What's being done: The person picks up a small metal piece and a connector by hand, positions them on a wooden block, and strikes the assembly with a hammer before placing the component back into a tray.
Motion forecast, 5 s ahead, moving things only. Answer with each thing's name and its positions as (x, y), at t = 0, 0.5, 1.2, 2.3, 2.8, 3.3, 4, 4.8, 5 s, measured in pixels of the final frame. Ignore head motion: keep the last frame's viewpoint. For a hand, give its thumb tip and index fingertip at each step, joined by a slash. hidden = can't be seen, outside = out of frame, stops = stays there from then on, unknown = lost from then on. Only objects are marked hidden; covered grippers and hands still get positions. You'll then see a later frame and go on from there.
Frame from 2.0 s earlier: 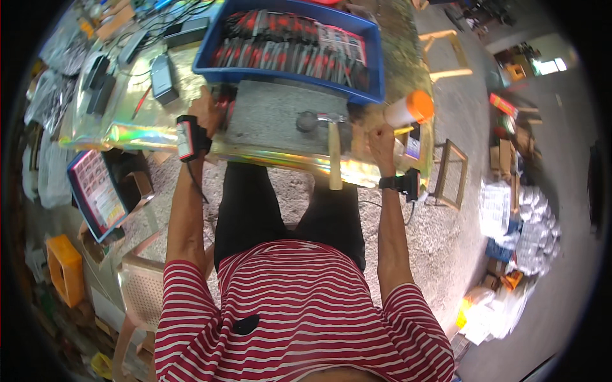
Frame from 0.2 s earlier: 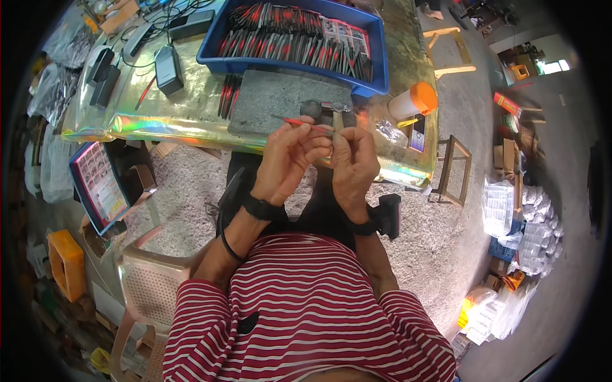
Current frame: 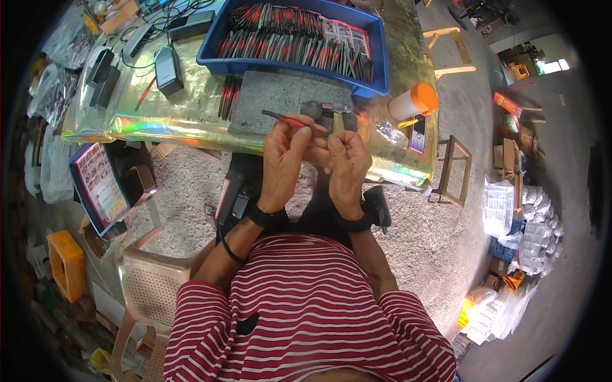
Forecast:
wooden-handled hammer: (338, 123) (338, 123) (338, 123) (353, 123) (367, 113) (371, 114) (369, 119) (335, 122) (335, 122)
slim red and black tool: (292, 121) (295, 110) (306, 95) (316, 101) (318, 103) (318, 105) (317, 101) (297, 38) (296, 40)
left hand: (308, 128)/(314, 123) (306, 115)/(308, 114) (311, 101)/(309, 103) (315, 109)/(315, 108) (317, 110)/(317, 105) (319, 110)/(317, 106) (316, 113)/(318, 108) (295, 47)/(290, 47) (292, 48)/(288, 43)
right hand: (335, 137)/(332, 137) (323, 129)/(316, 126) (361, 151)/(357, 147) (361, 139)/(350, 151) (375, 140)/(381, 136) (383, 139)/(386, 134) (372, 137)/(367, 148) (353, 125)/(354, 136) (378, 125)/(378, 126)

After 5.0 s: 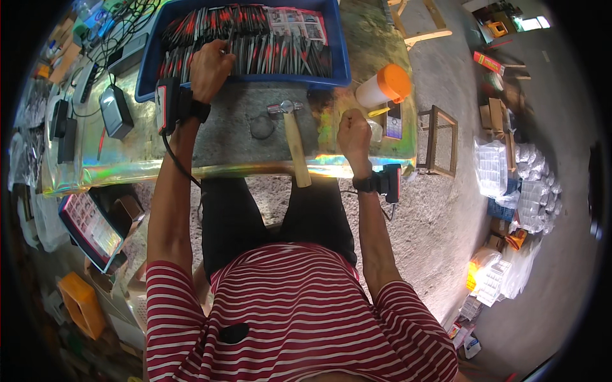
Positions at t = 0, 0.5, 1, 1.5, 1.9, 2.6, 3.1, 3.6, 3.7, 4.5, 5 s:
slim red and black tool: (229, 48) (215, 56) (228, 59) (241, 60) (231, 58) stops
slim red and black tool: hidden hidden hidden hidden hidden (179, 118) (167, 122) (216, 136) (230, 139) (231, 143) (234, 140)
left hand: (232, 54)/(227, 48) (217, 53)/(212, 46) (231, 60)/(223, 60) (231, 65)/(229, 57) (231, 56)/(227, 54) (183, 126)/(170, 118) (177, 131)/(169, 124) (222, 137)/(224, 137) (240, 139)/(244, 140) (251, 145)/(254, 143) (260, 149)/(256, 145)
right hand: (345, 116)/(345, 117) (340, 115)/(342, 116) (340, 113)/(344, 112) (340, 117)/(343, 122) (339, 120)/(339, 119) (335, 122)/(335, 122) (337, 131)/(336, 131) (283, 153)/(280, 149) (277, 160)/(272, 156) (277, 166)/(271, 156) (276, 161)/(273, 150)

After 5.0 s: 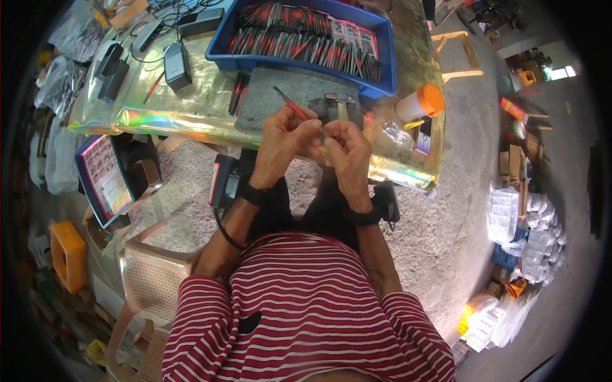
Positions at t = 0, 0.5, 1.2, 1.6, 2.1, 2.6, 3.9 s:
wooden-handled hammer: (342, 113) (342, 113) (342, 113) (344, 124) (377, 103) (367, 110) (344, 131)
slim red and black tool: (296, 110) (304, 94) (311, 92) (320, 98) (325, 102) (327, 99) (311, 47)
left hand: (318, 122)/(314, 119) (317, 103)/(315, 104) (318, 101)/(316, 102) (320, 106)/(320, 103) (322, 109)/(322, 105) (324, 107)/(323, 103) (312, 54)/(306, 48)
right hand: (327, 138)/(327, 128) (327, 122)/(327, 113) (354, 144)/(353, 148) (341, 144)/(343, 147) (383, 127)/(379, 124) (380, 143)/(385, 127) (345, 139)/(341, 155)

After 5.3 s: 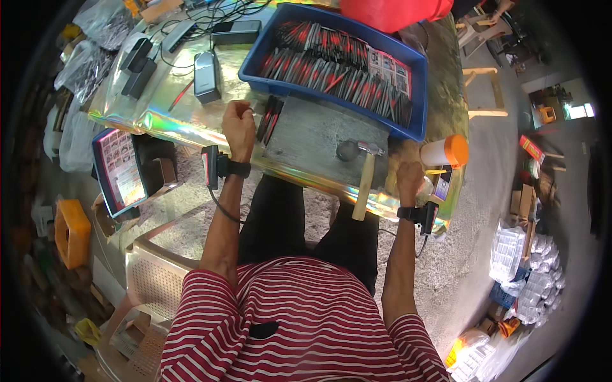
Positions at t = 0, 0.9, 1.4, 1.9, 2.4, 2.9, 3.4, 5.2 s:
slim red and black tool: hidden hidden (268, 114) (251, 106) (314, 120) (366, 138) (365, 139) (367, 144)
left hand: (249, 106)/(246, 101) (267, 115)/(262, 113) (260, 115)/(262, 109) (253, 112)/(254, 108) (318, 125)/(319, 122) (367, 151)/(366, 140) (367, 154)/(366, 142) (369, 157)/(367, 145)
right hand: (404, 160)/(408, 167) (402, 160)/(405, 169) (402, 164)/(405, 172) (403, 163)/(403, 171) (399, 158)/(401, 160) (373, 160)/(378, 161) (367, 164)/(371, 166) (397, 167)/(395, 163)

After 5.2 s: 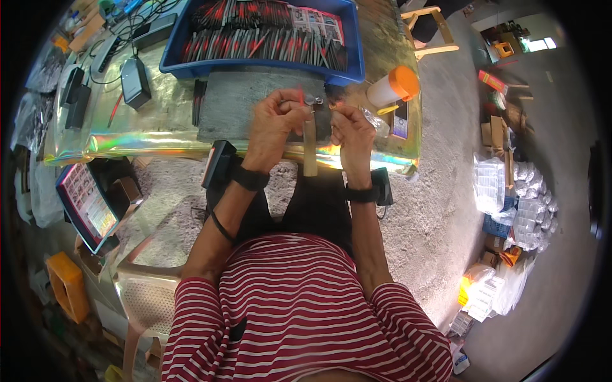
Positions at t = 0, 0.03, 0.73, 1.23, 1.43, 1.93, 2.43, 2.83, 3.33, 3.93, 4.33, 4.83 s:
slim red and black tool: (301, 97) (301, 96) (280, 95) (276, 103) (276, 102) (271, 101) (263, 102) (265, 92) (268, 86) (269, 86) (273, 88) (287, 95)
left hand: (306, 109)/(302, 99) (307, 110)/(303, 99) (287, 103)/(286, 98) (281, 100)/(286, 109) (280, 101)/(286, 110) (280, 104)/(275, 101) (280, 114)/(278, 108) (278, 104)/(276, 100) (278, 97)/(279, 93) (276, 97)/(277, 93) (278, 96)/(280, 92) (283, 105)/(285, 99)
right hand: (343, 114)/(340, 111) (336, 113)/(333, 110) (322, 112)/(318, 116) (307, 130)/(302, 119) (308, 131)/(305, 119) (304, 133)/(304, 123) (295, 130)/(297, 121) (293, 123)/(297, 112) (332, 134)/(332, 123) (316, 143)/(313, 153) (312, 144)/(307, 154) (327, 135)/(317, 143)

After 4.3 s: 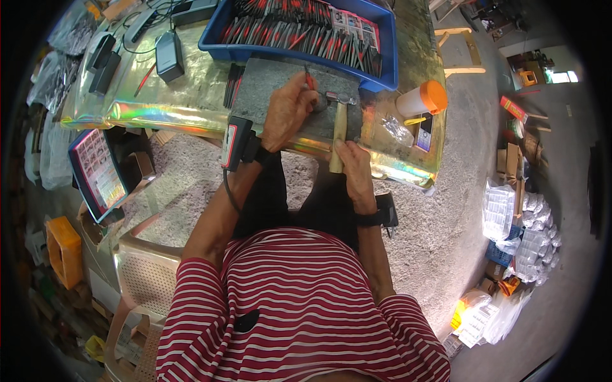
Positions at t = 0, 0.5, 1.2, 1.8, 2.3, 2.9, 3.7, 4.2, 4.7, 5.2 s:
wooden-handled hammer: (340, 127) (348, 124) (373, 108) (396, 87) (384, 103) (342, 128) stops
slim red and black tool: (310, 82) (322, 91) (326, 93) (328, 95) (330, 91) (285, 71) (316, 35) hidden hidden hidden
left hand: (314, 90)/(316, 87) (317, 101)/(320, 94) (318, 104)/(324, 96) (316, 106)/(325, 93) (320, 101)/(326, 93) (300, 75)/(302, 73) (312, 43)/(309, 41) (259, 44)/(258, 41) (224, 90)/(222, 80) (225, 89)/(222, 82)
right hand: (339, 143)/(332, 152) (355, 136)/(345, 143) (385, 136)/(390, 124) (409, 124)/(412, 119) (387, 130)/(394, 125) (346, 140)/(336, 150) (344, 150)/(344, 164) (352, 147)/(349, 161) (371, 139)/(364, 147) (382, 134)/(381, 131)

